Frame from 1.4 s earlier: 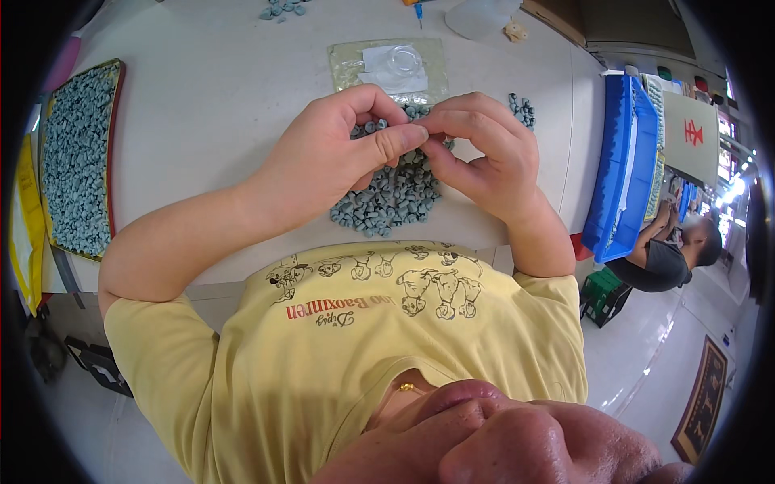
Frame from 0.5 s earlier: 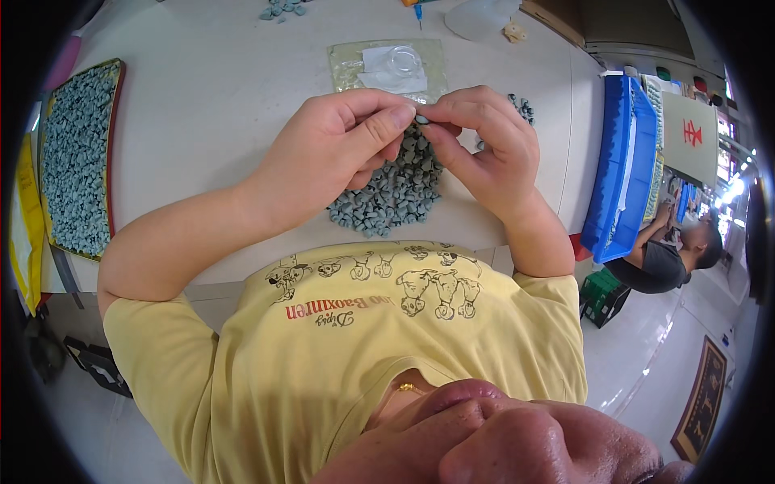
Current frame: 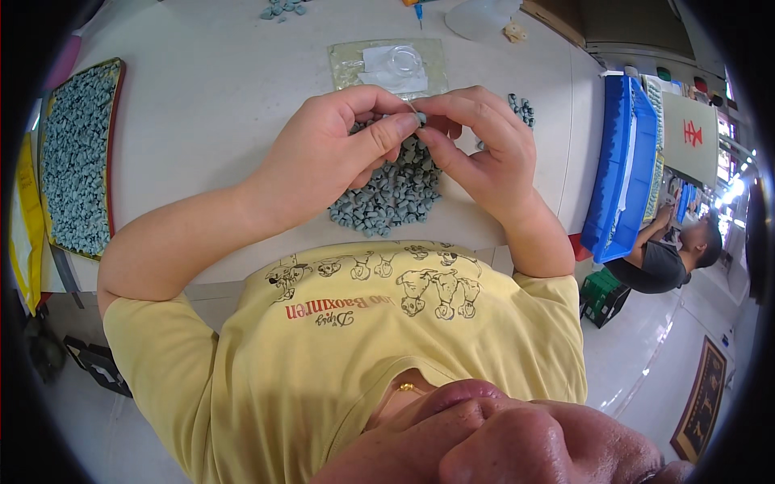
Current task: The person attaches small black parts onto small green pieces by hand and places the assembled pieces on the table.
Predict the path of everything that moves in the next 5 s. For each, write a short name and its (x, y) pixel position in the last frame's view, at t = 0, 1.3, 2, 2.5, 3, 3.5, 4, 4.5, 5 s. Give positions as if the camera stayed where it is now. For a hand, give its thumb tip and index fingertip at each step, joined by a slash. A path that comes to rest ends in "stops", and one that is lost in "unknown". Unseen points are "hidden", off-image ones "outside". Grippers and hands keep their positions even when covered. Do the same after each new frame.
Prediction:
small green piece with black part: (420, 119) (431, 97) (416, 71) (416, 73) (409, 73) (411, 77) (440, 87) (438, 92) (430, 96)
small green piece: hidden hidden hidden (409, 152) (408, 147) (399, 148) (403, 127) (405, 121) (398, 120)
left hand: (408, 117)/(414, 128) (401, 125)/(411, 137) (406, 171)/(422, 172) (398, 157)/(415, 150) (396, 152)/(410, 147) (388, 154)/(404, 148) (395, 133)/(409, 124) (393, 121)/(408, 112) (387, 101)/(390, 128)
right hand: (428, 130)/(426, 109) (443, 117)/(443, 108) (438, 103)/(428, 82) (433, 93)/(428, 81) (435, 99)/(423, 81) (428, 94)/(425, 83) (449, 98)/(455, 89) (443, 110)/(452, 99) (440, 112)/(443, 100)

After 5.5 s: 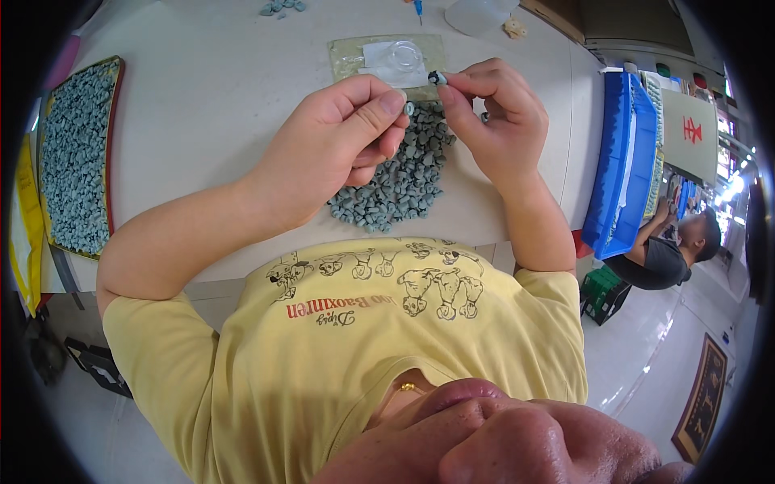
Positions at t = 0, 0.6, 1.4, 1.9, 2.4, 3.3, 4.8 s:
small green piece with black part: (437, 77) (434, 89) (428, 110) (435, 105) (423, 114) (425, 115) (446, 116)
left hand: (398, 97)/(400, 122) (387, 94)/(392, 119) (400, 101)/(387, 143) (399, 95)/(401, 122) (405, 103)/(403, 132) (407, 105)/(409, 134) (421, 117)/(426, 139)
right hand: (446, 96)/(448, 83) (442, 102)/(449, 94) (437, 118)/(446, 110) (441, 113)/(451, 105) (435, 122)/(443, 118) (434, 121)/(442, 117) (447, 128)/(460, 121)

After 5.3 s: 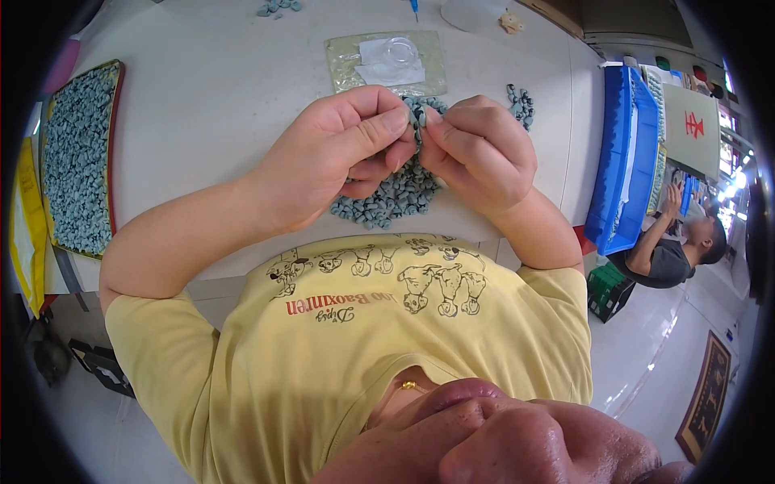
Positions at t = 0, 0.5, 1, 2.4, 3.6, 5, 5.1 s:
small green piece with black part: (421, 117) (432, 132) (432, 111) (427, 102) hidden (413, 105) (417, 101)
small green piece: hidden (422, 132) hidden (420, 103) (421, 104) (409, 106) (412, 102)
left hand: (404, 112)/(407, 133) (410, 125)/(413, 148) (417, 123)/(414, 144) (409, 99)/(405, 129) (414, 106)/(427, 117) (401, 104)/(396, 120) (406, 103)/(399, 116)
right hand: (425, 124)/(435, 122) (429, 137)/(447, 135) (441, 132)/(443, 119) (438, 112)/(434, 93) unknown

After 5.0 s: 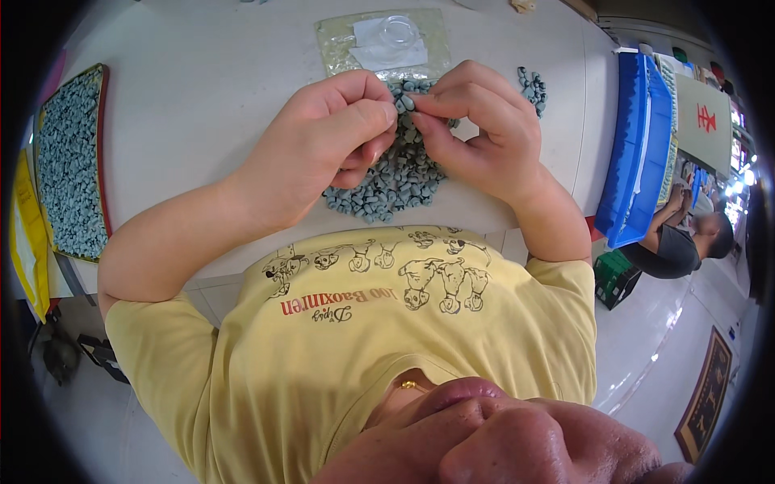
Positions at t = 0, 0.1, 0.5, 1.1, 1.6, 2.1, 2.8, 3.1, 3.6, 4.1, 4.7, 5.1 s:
small green piece with black part: (407, 103) (411, 98) (426, 102) (422, 99) (432, 99) (427, 112) hidden hidden hidden hidden hidden hidden
small green piece: (400, 106) (405, 101) (420, 107) (413, 102) (424, 103) (422, 117) hidden hidden hidden hidden hidden hidden
small green piece with black part: hidden hidden hidden hidden hidden hidden hidden hidden hidden (433, 100) (409, 31) (436, 47)
left hand: (390, 105)/(384, 123) (396, 102)/(389, 119) (413, 115)/(404, 127) (405, 112)/(396, 118) (412, 101)/(405, 122) (419, 119)/(405, 136) (412, 93)/(424, 94) (417, 88)/(427, 117) (435, 101)/(441, 130) (422, 94)/(435, 130) (414, 110)/(427, 115) (397, 78)/(409, 86)
right hand: (424, 116)/(424, 107) (427, 115)/(428, 104) (439, 117)/(441, 107) (427, 111)/(435, 99) (440, 106)/(435, 82) (445, 117)/(442, 102) (508, 101)/(498, 80) (464, 100)/(462, 78) (449, 114)/(435, 88) (446, 105)/(444, 89) (447, 69)/(428, 36) (442, 68)/(447, 48)

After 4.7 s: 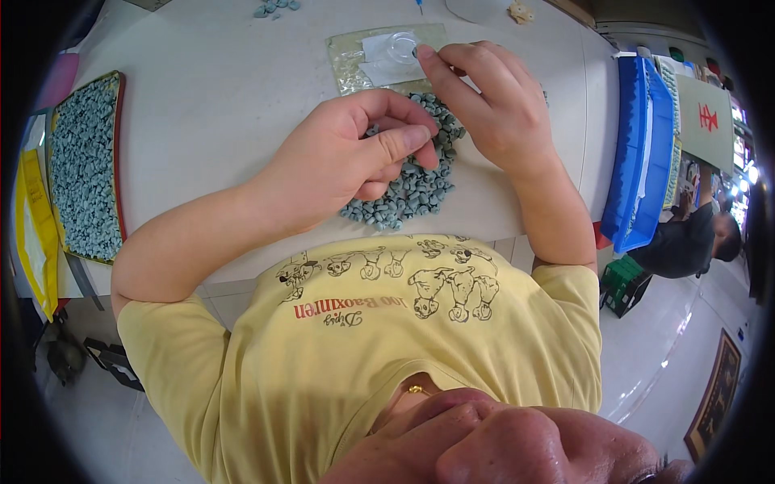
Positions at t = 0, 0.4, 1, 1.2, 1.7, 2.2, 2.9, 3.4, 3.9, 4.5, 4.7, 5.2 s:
clear plastic bag with white paper and glue dish: (389, 58) (389, 58) (389, 58) (389, 58) (389, 58) (389, 58) (389, 58) (389, 58) (389, 58) (421, 81) (406, 79) (406, 79)
small green piece with black part: (415, 52) (440, 68) (414, 95) (407, 97) (396, 104) (450, 115) (497, 128) hidden hidden hidden hidden hidden
small green piece: hidden (414, 106) (399, 97) (396, 100) (389, 107) hidden hidden hidden hidden hidden hidden hidden
left hand: (420, 127)/(433, 132) (404, 99)/(416, 105) (386, 76)/(386, 119) (385, 79)/(372, 126) (382, 80)/(375, 135) (363, 69)/(360, 129) (385, 102)/(384, 134) (380, 75)/(406, 96) outside (441, 60)/(478, 44) (485, 39)/(508, 16) (278, 176)/(310, 187)
right hand: (451, 87)/(432, 57) (445, 88)/(450, 69) (433, 106)/(435, 97) (428, 109)/(428, 100) (410, 123)/(410, 114) (421, 94)/(411, 73) (512, 137)/(504, 115) (524, 148)/(517, 116) (544, 157)/(541, 142) (587, 135)/(587, 114) (584, 126)/(585, 98) (363, 164)/(324, 143)

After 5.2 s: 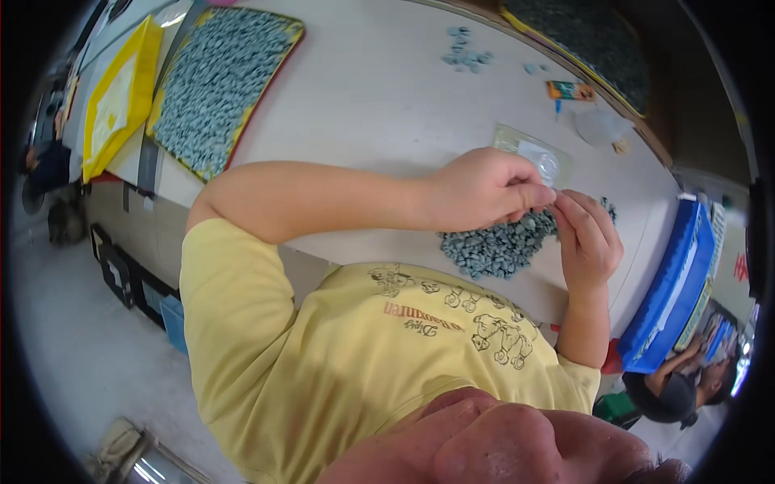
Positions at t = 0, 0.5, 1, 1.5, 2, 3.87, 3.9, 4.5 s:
small green piece with black part: hidden hidden (566, 183) (559, 179) (559, 184) (576, 227) (575, 226) (574, 219)
left hand: (548, 195)/(541, 206) (535, 185)/(539, 191) (544, 168)/(547, 173) (544, 174)/(543, 171) (546, 175)/(536, 190) (539, 199)/(541, 202) (538, 198)/(541, 202) (547, 202)/(544, 221)
right hand: (557, 208)/(560, 193) (563, 202)/(567, 187) (572, 203)/(574, 186) (564, 199)/(566, 183) (559, 192)/(562, 189) (572, 236)/(572, 220) (571, 235)/(571, 220) (557, 211)/(559, 199)

